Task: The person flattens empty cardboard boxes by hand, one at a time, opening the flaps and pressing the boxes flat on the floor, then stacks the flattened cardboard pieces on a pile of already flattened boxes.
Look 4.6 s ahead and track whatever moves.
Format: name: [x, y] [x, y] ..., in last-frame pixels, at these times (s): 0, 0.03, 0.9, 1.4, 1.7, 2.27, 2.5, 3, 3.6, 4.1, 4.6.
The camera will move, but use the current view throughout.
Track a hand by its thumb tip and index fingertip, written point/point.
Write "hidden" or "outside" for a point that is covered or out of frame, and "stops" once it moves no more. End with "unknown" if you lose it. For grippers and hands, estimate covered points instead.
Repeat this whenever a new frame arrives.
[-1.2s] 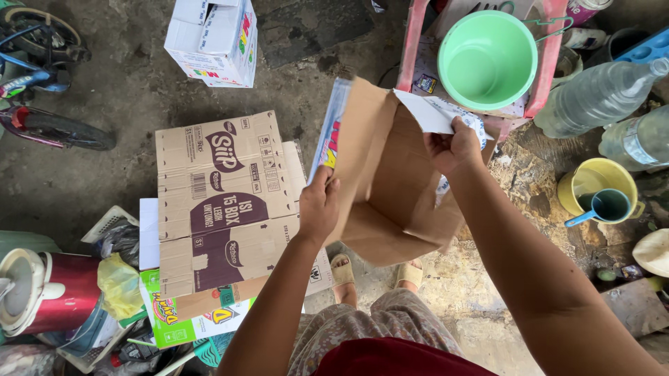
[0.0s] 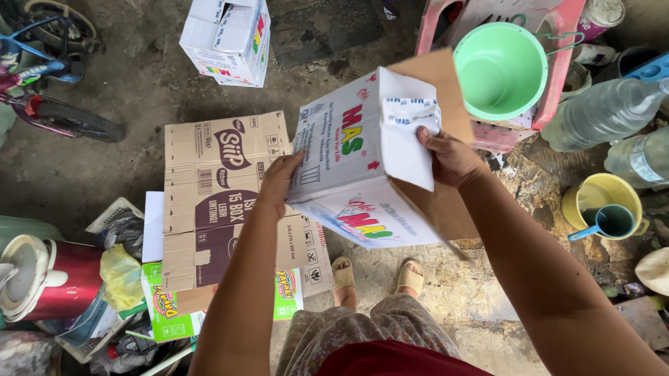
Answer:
white MAS cardboard box: [376, 157] [378, 155] [378, 151] [354, 155] [364, 164] [367, 182] [370, 183] [365, 168] [369, 143] [368, 152] [384, 157]
left hand: [300, 152]/[303, 159] [299, 152]/[304, 158] [284, 142]/[287, 153] [324, 128]/[324, 122] [356, 136]/[355, 136] [355, 165]/[340, 156] [341, 190]/[320, 163] [350, 211]/[336, 175] [327, 226]/[317, 210] [311, 177]/[271, 169] [293, 158]/[296, 163]
right hand: [420, 129]/[405, 128] [420, 128]/[405, 126] [440, 136]/[436, 131] [426, 154]/[454, 129] [375, 144]/[379, 106] [410, 135]/[392, 128] [431, 124]/[417, 112] [443, 113]/[435, 103] [462, 91]/[468, 81] [459, 86]/[457, 85] [476, 86]/[481, 76]

